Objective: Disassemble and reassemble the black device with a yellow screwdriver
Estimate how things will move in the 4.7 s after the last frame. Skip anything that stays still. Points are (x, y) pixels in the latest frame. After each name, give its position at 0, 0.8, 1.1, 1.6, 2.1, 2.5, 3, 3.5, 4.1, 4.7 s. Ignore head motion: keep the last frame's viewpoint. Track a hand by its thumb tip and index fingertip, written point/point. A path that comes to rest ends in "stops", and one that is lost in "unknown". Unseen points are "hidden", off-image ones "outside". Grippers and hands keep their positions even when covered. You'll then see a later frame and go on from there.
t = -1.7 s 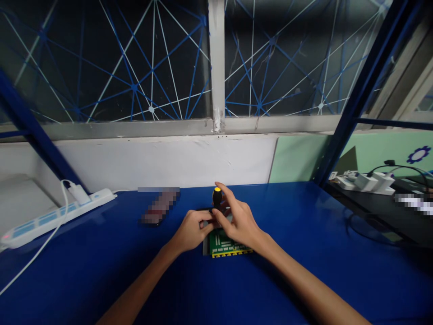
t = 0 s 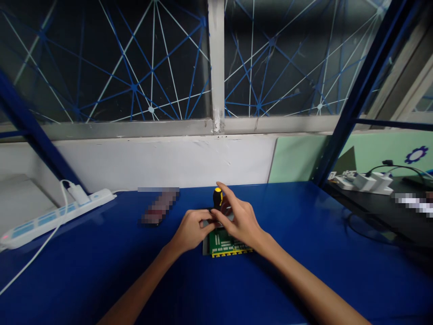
yellow and black screwdriver: (218, 200) (217, 200) (216, 200) (217, 200) (216, 200) (216, 201) (247, 186) (258, 209) hidden hidden
green circuit board: (229, 245) (228, 245) (228, 244) (228, 245) (228, 245) (227, 245) (231, 241) (232, 240) (224, 225) (218, 219)
left hand: (217, 223)/(218, 227) (218, 223)/(219, 228) (218, 223)/(217, 231) (217, 224)/(217, 230) (216, 222)/(215, 233) (215, 223)/(216, 234) (217, 225)/(222, 225) (218, 224)/(220, 230) (212, 212)/(219, 211) (206, 211)/(209, 206)
right hand: (218, 212)/(217, 183) (218, 212)/(217, 185) (216, 213)/(216, 185) (216, 213)/(215, 186) (215, 215)/(215, 188) (214, 213)/(216, 187) (245, 191)/(247, 173) (256, 210)/(254, 195) (239, 217)/(237, 211) (234, 211)/(234, 207)

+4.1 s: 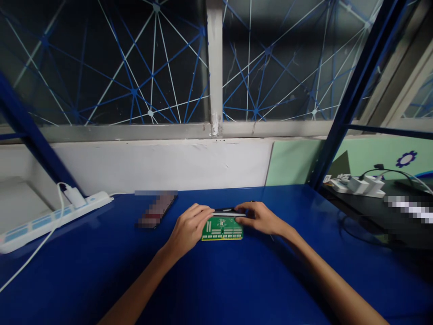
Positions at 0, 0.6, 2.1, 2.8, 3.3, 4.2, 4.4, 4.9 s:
green circuit board: (222, 228) (216, 222) (216, 222) (216, 221) (215, 222) hidden hidden hidden
black device casing: (224, 211) (213, 211) (214, 212) (218, 210) (217, 211) (217, 224) (218, 226) (217, 228)
left hand: (210, 215)/(217, 214) (204, 214)/(207, 209) (203, 216)/(207, 213) (203, 212)/(208, 211) (204, 214)/(208, 214) (205, 243)/(210, 226) (204, 248)/(211, 224) (195, 249)/(204, 220)
right hand: (237, 220)/(235, 214) (232, 214)/(232, 210) (233, 214)/(231, 208) (234, 212)/(232, 205) (238, 214)/(234, 208) (246, 232)/(239, 222) (244, 235)/(238, 224) (243, 237)/(239, 227)

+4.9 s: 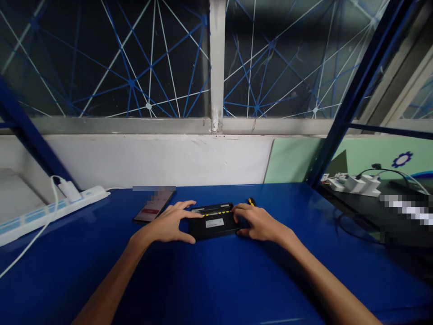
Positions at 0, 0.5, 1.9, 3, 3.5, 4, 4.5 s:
yellow and black screwdriver: (252, 202) (252, 202) (252, 202) (252, 202) (252, 202) (254, 205) (255, 192)
left hand: (193, 244)/(202, 216) (190, 243)/(196, 219) (194, 236)/(200, 217) (194, 234)/(201, 216) (195, 233)/(203, 207) (226, 231)/(228, 208) (220, 237)/(226, 212)
right hand: (241, 233)/(237, 223) (235, 237)/(234, 214) (234, 235)/(235, 212) (234, 231)/(233, 209) (244, 202)/(246, 193) (249, 197)/(251, 197) (253, 187)/(253, 184)

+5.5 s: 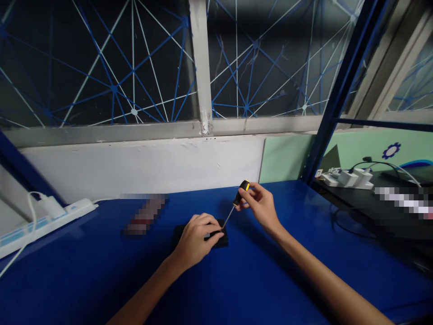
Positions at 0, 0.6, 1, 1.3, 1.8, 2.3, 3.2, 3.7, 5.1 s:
yellow and black screwdriver: (239, 197) (240, 196) (250, 190) (249, 187) (248, 188) (249, 192) (248, 207) (248, 212) (247, 214)
black device casing: (205, 236) (205, 235) (205, 233) (204, 224) (204, 223) (204, 224) (203, 232) stops
left hand: (221, 233)/(224, 233) (223, 231)/(224, 226) (226, 244)/(224, 215) (221, 232)/(218, 206) (221, 231)/(217, 206) (221, 232)/(218, 206) (220, 244)/(220, 216) (219, 246)/(221, 213) (220, 247)/(224, 215)
right hand: (240, 190)/(242, 189) (242, 190)/(244, 187) (254, 182)/(254, 178) (255, 181)/(257, 178) (253, 183)/(256, 180) (252, 183)/(255, 182) (247, 209)/(250, 203) (247, 214)/(251, 210) (248, 217)/(250, 215)

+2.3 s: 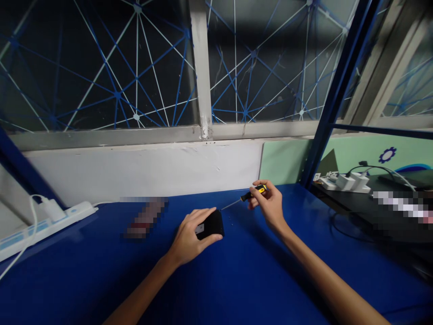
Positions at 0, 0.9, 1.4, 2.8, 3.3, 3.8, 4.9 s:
yellow and black screwdriver: (248, 196) (247, 211) (247, 215) stops
black device casing: (203, 227) (202, 236) stops
left hand: (220, 235)/(217, 210) (219, 248)/(219, 220) stops
right hand: (251, 187)/(254, 186) (246, 212)/(249, 207) (246, 218)/(250, 213) (247, 221)/(249, 218) (247, 219)/(250, 216) (248, 219)/(251, 213) (246, 216)/(253, 219)

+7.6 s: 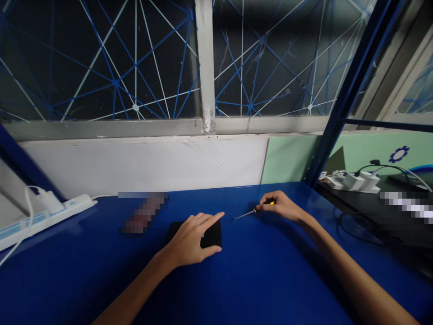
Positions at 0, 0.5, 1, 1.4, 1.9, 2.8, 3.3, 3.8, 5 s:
yellow and black screwdriver: (260, 208) (260, 208) (248, 217) (247, 216) (247, 215) (249, 217) (252, 214) (253, 212) (252, 221)
black device casing: (202, 236) (202, 236) (204, 236) (203, 235) (203, 235) (204, 236) (202, 235) (201, 223) (203, 230)
left hand: (218, 248)/(224, 214) (220, 249)/(224, 215) (224, 239)/(224, 227) (220, 233)/(218, 232) (218, 231)/(219, 233) (218, 227)/(222, 231) (222, 251)/(223, 213) (218, 232)/(215, 206) (222, 242)/(219, 213)
right hand: (257, 207)/(260, 210) (259, 208)/(261, 211) (247, 216)/(248, 219) (246, 216)/(248, 218) (246, 215)/(249, 217) (249, 221)/(250, 218) (252, 218)/(254, 217) (252, 215)/(255, 216) (250, 218)/(258, 227)

